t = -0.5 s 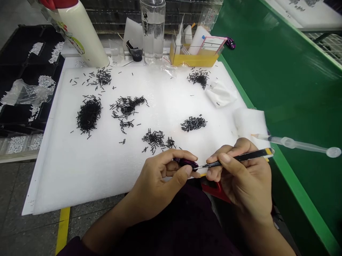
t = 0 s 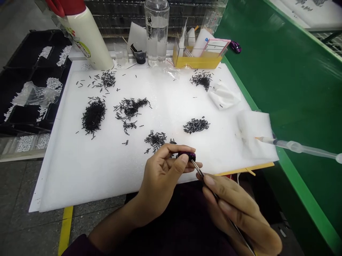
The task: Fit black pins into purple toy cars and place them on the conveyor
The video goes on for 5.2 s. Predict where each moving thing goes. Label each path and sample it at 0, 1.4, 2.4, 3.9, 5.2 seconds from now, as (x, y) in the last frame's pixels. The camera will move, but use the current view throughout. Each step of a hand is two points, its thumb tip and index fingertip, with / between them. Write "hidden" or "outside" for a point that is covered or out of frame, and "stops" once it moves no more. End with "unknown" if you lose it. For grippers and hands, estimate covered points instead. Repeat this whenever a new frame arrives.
purple toy car: (186, 156) (185, 155) (187, 155) (180, 149) (185, 154)
black tweezers with yellow tape: (222, 205) (214, 200) (217, 200) (234, 154) hidden
left hand: (191, 150)/(193, 152) (189, 149)/(190, 151) (194, 149)/(194, 150) (188, 152)/(185, 145) (195, 156)/(189, 147)
right hand: (203, 192)/(221, 198) (195, 187)/(201, 194) (200, 183)/(202, 190) (211, 142)/(225, 150) unknown

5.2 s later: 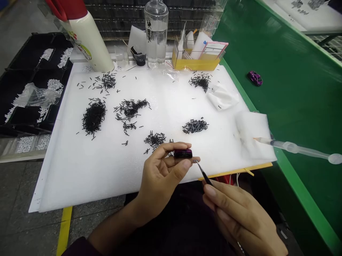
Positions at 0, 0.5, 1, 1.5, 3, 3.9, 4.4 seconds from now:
purple toy car: (183, 154) (185, 156) (185, 157) (183, 159) (194, 159) (200, 169) (196, 169)
black tweezers with yellow tape: hidden (215, 202) (215, 202) (259, 218) (241, 167) (270, 208) (256, 209)
left hand: (193, 156)/(188, 147) (192, 160)/(193, 151) (192, 156)/(193, 154) (190, 157)/(189, 157) (198, 158)/(203, 152) (210, 163)/(210, 165) (206, 164)/(206, 161)

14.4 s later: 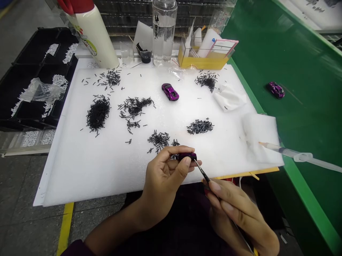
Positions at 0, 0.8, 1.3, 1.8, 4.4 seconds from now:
purple toy car: (186, 157) (196, 154) (203, 148) (203, 145) (206, 157)
black tweezers with yellow tape: (223, 205) (263, 165) (246, 149) (260, 165) (246, 189)
left hand: (193, 153)/(193, 151) (203, 149)/(202, 148) (209, 144)/(208, 142) (220, 162)/(210, 140) (210, 155)/(215, 152)
right hand: (207, 194)/(216, 197) (225, 151)/(238, 153) (224, 143)/(233, 144) (245, 157)/(253, 165) (242, 194)/(244, 190)

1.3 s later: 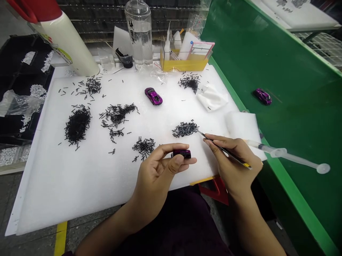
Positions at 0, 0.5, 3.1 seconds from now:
purple toy car: (182, 154) (181, 152) (185, 163)
black tweezers with yellow tape: (224, 150) (231, 169) (220, 195)
left hand: (185, 150)/(187, 148) (199, 167)/(186, 146) (188, 161)/(193, 157)
right hand: (207, 145)/(214, 146) (220, 160)/(229, 167) (222, 197)/(218, 196)

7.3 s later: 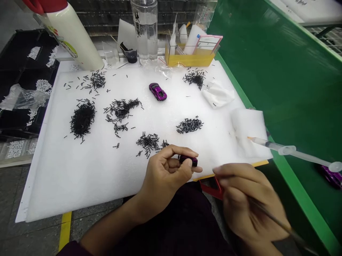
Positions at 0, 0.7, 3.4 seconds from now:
purple toy car: (188, 161) (197, 158) (191, 162)
black tweezers with yellow tape: (267, 213) (241, 198) hidden
left hand: (197, 156)/(196, 158) (204, 156)/(207, 154) (198, 156)/(197, 157)
right hand: (214, 179)/(212, 177) (209, 163)/(206, 155) unknown

